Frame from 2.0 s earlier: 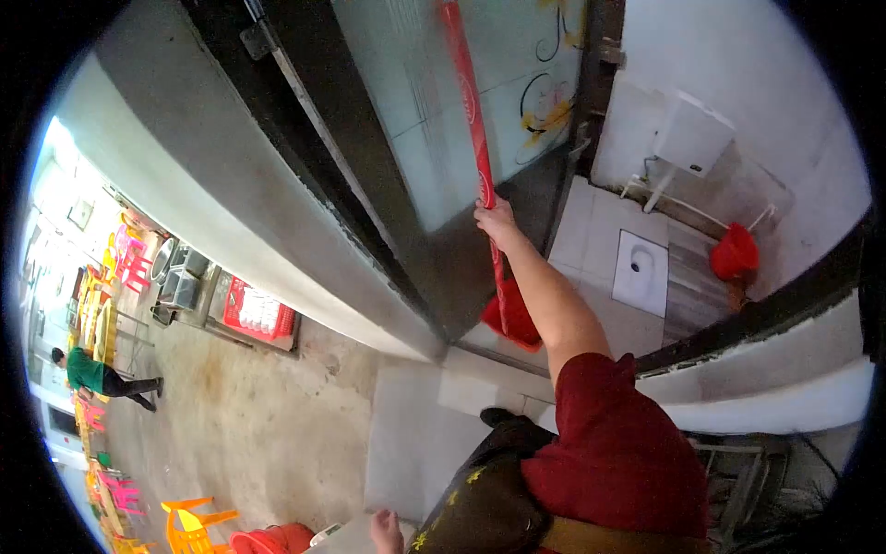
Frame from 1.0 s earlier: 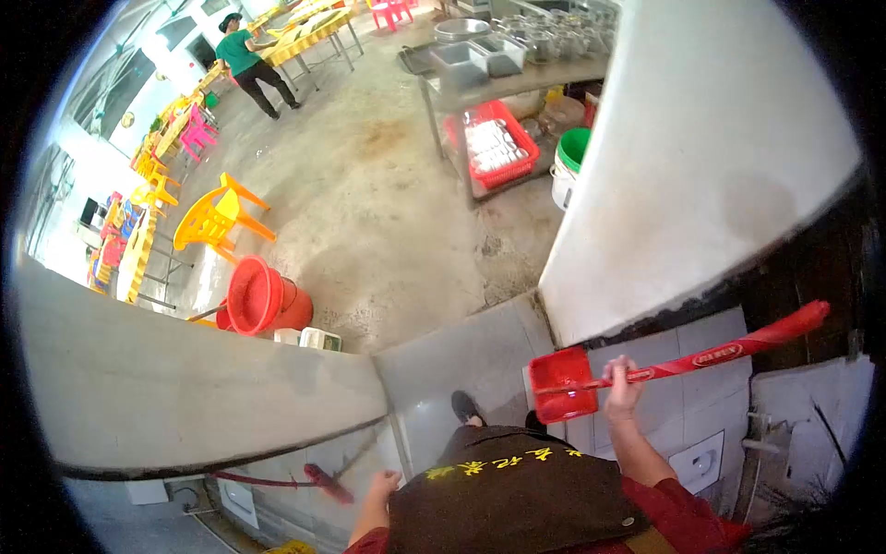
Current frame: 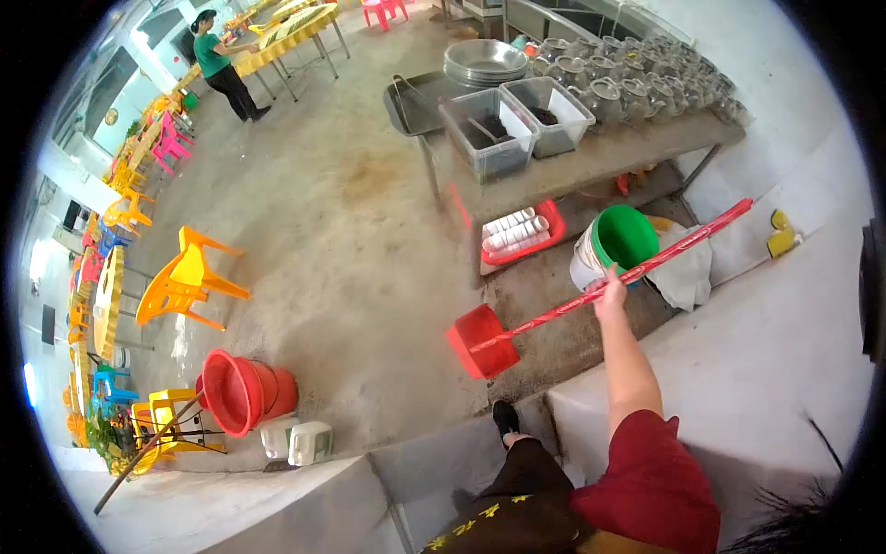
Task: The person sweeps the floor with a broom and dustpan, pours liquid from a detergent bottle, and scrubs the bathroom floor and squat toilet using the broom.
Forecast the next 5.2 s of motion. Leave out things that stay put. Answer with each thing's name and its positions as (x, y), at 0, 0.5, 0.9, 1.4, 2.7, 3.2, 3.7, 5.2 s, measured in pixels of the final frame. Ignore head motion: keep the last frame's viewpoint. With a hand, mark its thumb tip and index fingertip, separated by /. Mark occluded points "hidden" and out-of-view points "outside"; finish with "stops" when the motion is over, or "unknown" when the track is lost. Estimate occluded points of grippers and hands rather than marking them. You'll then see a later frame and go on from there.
red long-handled dustpan: (487, 341) (511, 325) (526, 326) stops
white detergent jug with green label: (310, 443) (310, 443) (310, 443) (310, 443) (310, 443) (310, 443) (310, 443) (370, 445)
left hand: (400, 546)/(398, 547) (414, 495)/(407, 491) (399, 430)/(393, 423) unknown
right hand: (614, 264)/(605, 278) (571, 286)/(569, 295) (566, 330)/(568, 332) (513, 355)/(517, 359) (240, 282)/(244, 282) (243, 339)/(252, 335) (294, 426)/(290, 427) (318, 461)/(327, 469)

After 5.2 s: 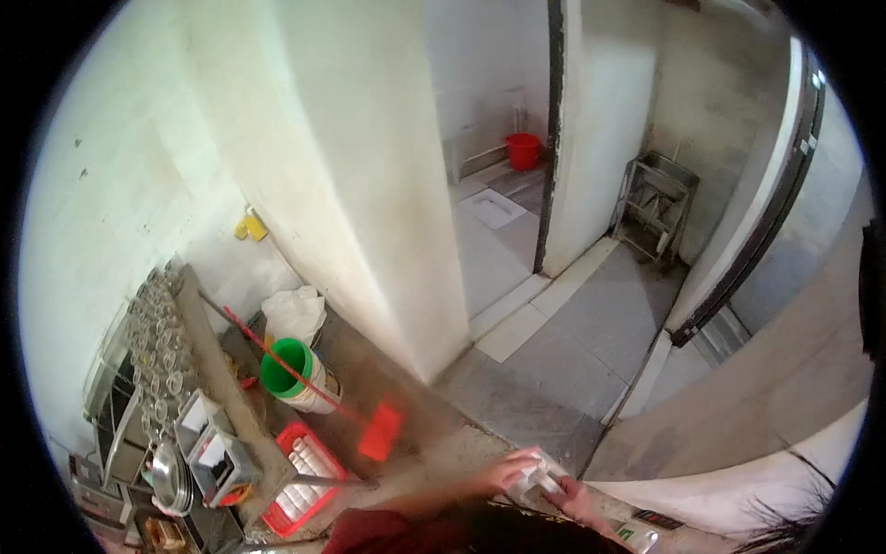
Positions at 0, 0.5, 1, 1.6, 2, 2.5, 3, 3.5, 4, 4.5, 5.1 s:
white detergent jug with green label: (534, 479) (552, 406) (579, 354) (604, 321) (606, 322) (573, 296) (532, 262) (533, 249) (512, 217) (547, 259) (637, 394)
small white bottle cap: hidden (547, 357) (584, 291) (620, 245) (581, 232) (533, 217) (493, 207) (487, 206) (481, 205) (475, 204) (571, 190)
left hand: (523, 476)/(537, 465) (554, 367)/(543, 353) (577, 316)/(575, 296) (612, 262)/(606, 257) (609, 268)/(613, 261) (548, 252)/(541, 247) (499, 221)/(491, 223) (471, 219)/(462, 229) (466, 215)/(457, 225) (474, 239)/(464, 241) (554, 221)/(549, 220)
right hand: (547, 494)/(552, 484) (568, 393)/(571, 383) (595, 320)/(593, 313) (616, 280)/(618, 280) (623, 267)/(621, 264) (568, 239)/(566, 238) (524, 211)/(520, 211) (500, 199)/(504, 202) (487, 175)/(490, 174) (545, 209)/(548, 210) (670, 331)/(671, 335)

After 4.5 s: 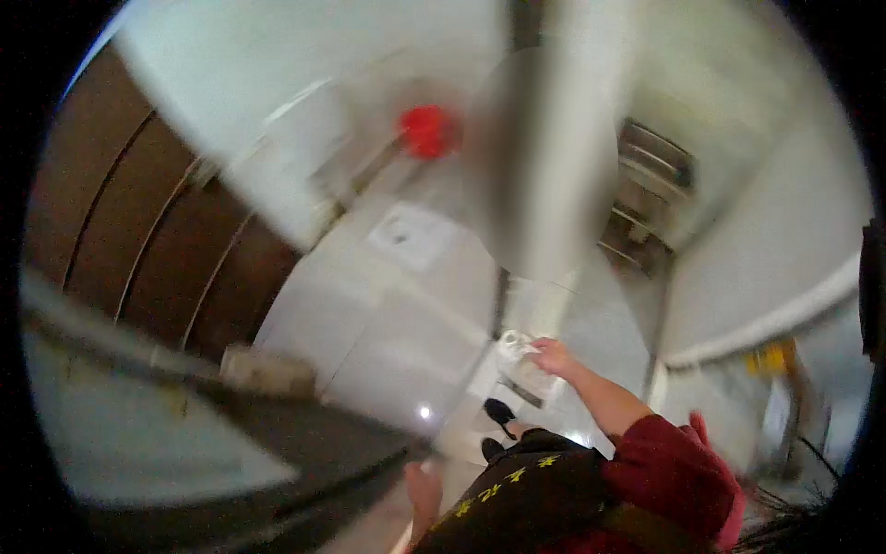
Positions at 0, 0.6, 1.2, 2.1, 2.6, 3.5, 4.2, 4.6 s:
white detergent jug with green label: (527, 368) (668, 475) (723, 472) (704, 514) outside outside outside outside
small white bottle cap: (425, 468) (564, 423) (683, 400) (725, 495) outside outside outside outside
left hand: (434, 465)/(420, 464) (555, 425)/(545, 416) (668, 408)/(662, 392) (709, 497)/(719, 497) outside outside outside/(586, 550) outside
right hand: (528, 356)/(531, 345) (687, 448)/(687, 450) (746, 453)/(744, 458) (702, 515)/(700, 515) outside outside outside outside

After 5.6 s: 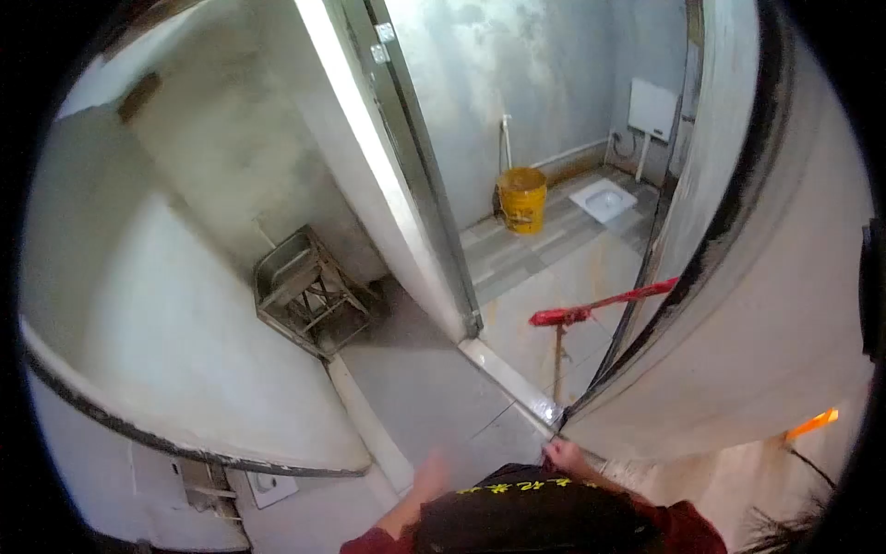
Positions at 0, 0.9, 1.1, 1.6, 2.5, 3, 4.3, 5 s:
red broom: (602, 302) (611, 203) (605, 195) (592, 199) (564, 142) (525, 114) (555, 227) (542, 264)
left hand: (445, 466)/(437, 450) (474, 287)/(469, 272) (508, 227)/(503, 215) (517, 130)/(510, 120) (502, 163)/(501, 157) (462, 229)/(450, 222) (553, 266)/(547, 266) (546, 302)/(541, 303)
right hand: (540, 452)/(545, 450) (654, 194)/(649, 201) (648, 195)/(649, 200) (674, 179)/(666, 174) (601, 115)/(607, 121) (566, 88)/(569, 99) (588, 184)/(593, 186) (564, 227)/(569, 238)

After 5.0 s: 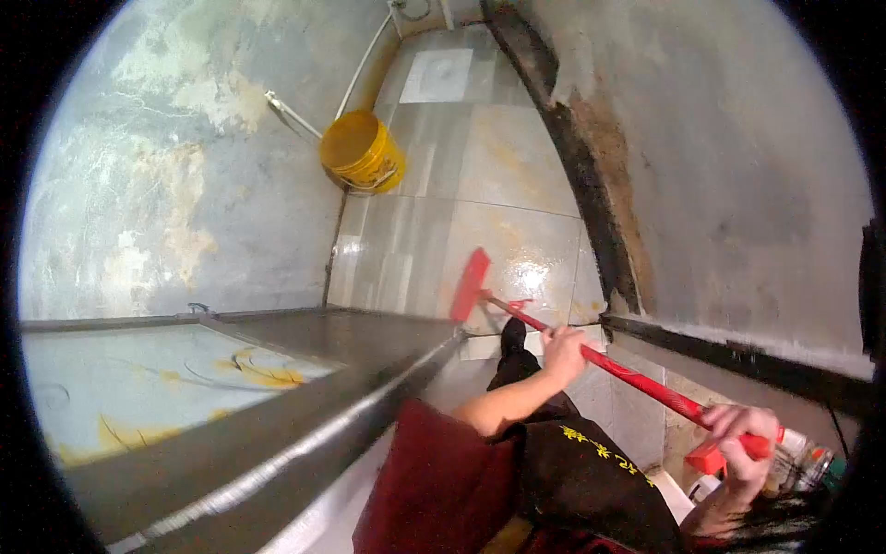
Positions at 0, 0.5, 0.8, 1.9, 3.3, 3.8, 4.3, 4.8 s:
red broom: (602, 360) (643, 474) (631, 503) (607, 444) (617, 422) (588, 281) (541, 215) (507, 94)
left hand: (594, 347)/(585, 348) (663, 512)/(657, 504) (636, 502)/(628, 495) (606, 414)/(595, 413) (624, 410)/(620, 401) (602, 309)/(597, 306) (574, 247)/(572, 246) (527, 134)/(518, 140)

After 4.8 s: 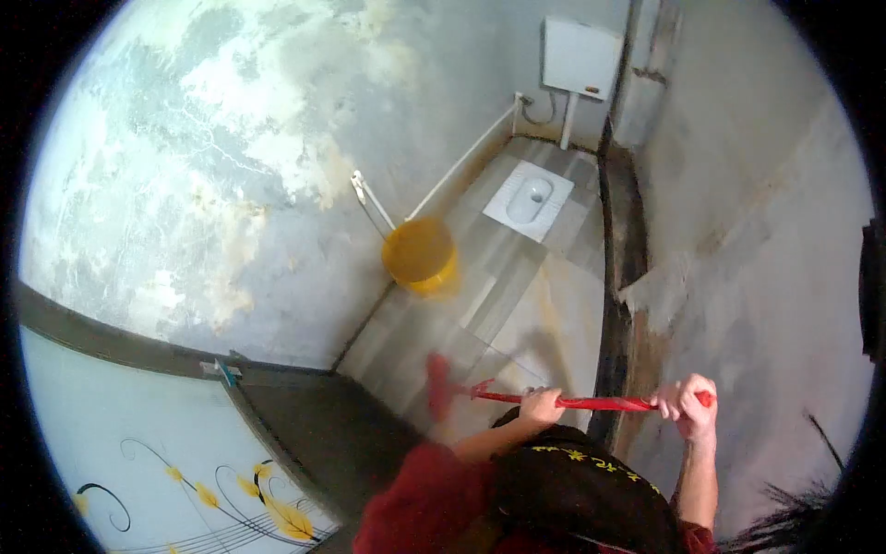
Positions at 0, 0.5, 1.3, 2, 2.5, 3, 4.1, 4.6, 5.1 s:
red broom: (568, 403) (553, 163) (517, 99) (505, 148) (505, 147) (500, 97) (568, 91) (574, 92) (613, 104)
left hand: (570, 403)/(560, 400) (567, 184)/(560, 189) (349, 188)/(342, 200) (371, 212)/(373, 207) (439, 188)/(434, 189) (497, 174)/(487, 155) (567, 121)/(561, 124) (573, 115)/(568, 115) (613, 129)/(611, 128)
right hand: (691, 401)/(692, 408) (635, 128)/(643, 144) (586, 68)/(594, 80) (478, 123)/(472, 136) (472, 131)/(468, 140) (537, 90)/(542, 91) (605, 46)/(609, 52) (609, 72)/(610, 72) (645, 88)/(646, 91)

